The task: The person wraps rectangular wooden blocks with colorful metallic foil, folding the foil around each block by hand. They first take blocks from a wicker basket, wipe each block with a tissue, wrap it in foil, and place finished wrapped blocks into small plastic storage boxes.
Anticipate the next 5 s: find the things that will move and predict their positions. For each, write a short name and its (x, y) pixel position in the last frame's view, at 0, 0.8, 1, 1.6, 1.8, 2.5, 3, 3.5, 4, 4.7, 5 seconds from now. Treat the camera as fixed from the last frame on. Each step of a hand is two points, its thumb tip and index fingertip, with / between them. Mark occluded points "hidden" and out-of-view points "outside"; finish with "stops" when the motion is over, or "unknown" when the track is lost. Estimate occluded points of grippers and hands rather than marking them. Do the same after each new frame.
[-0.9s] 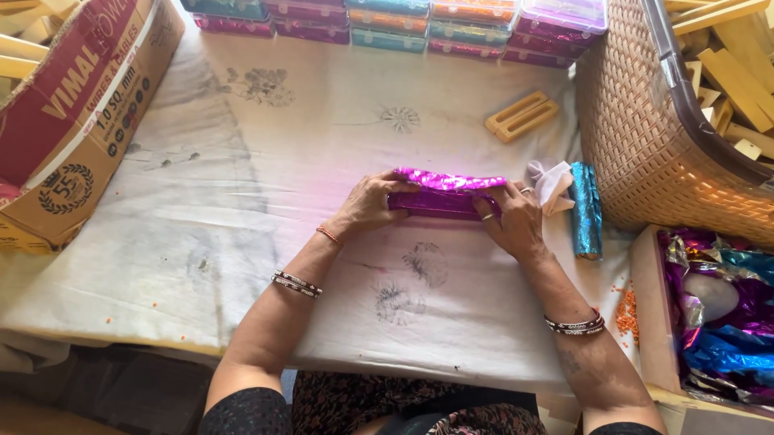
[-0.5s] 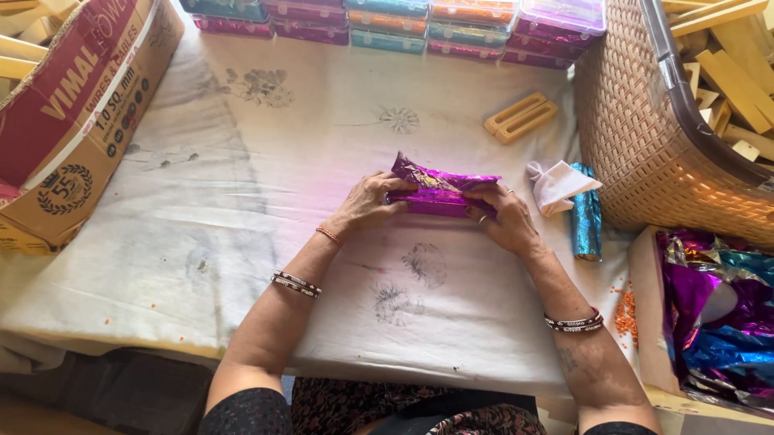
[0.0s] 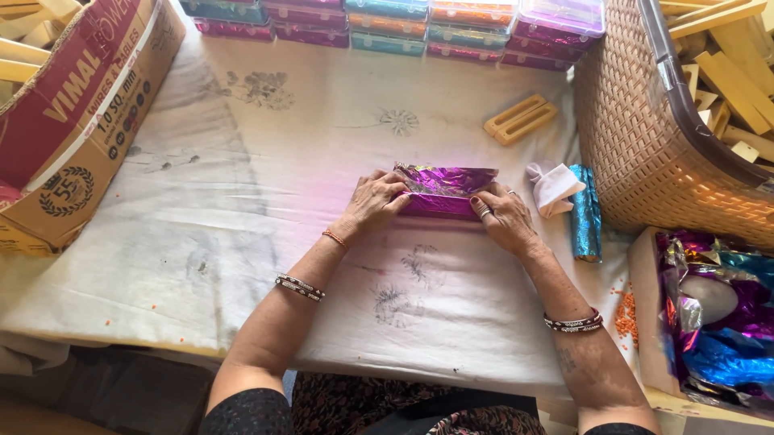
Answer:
left hand: (409, 198)/(409, 193) (411, 201)/(417, 189) (410, 195)/(414, 191) (414, 203)/(416, 192) (413, 214)/(418, 193) (412, 200)/(414, 194) (415, 195)/(415, 188) (409, 203)/(418, 190) (409, 196)/(413, 187) (408, 209)/(417, 194) (410, 203)/(414, 193)
right hand: (473, 202)/(473, 196) (473, 209)/(472, 190) (476, 204)/(470, 193) (476, 204)/(469, 194) (466, 219)/(468, 196) (472, 207)/(468, 197) (472, 202)/(472, 193) (470, 211)/(469, 193) (472, 202)/(470, 196) (474, 218)/(467, 202) (471, 212)/(467, 201)

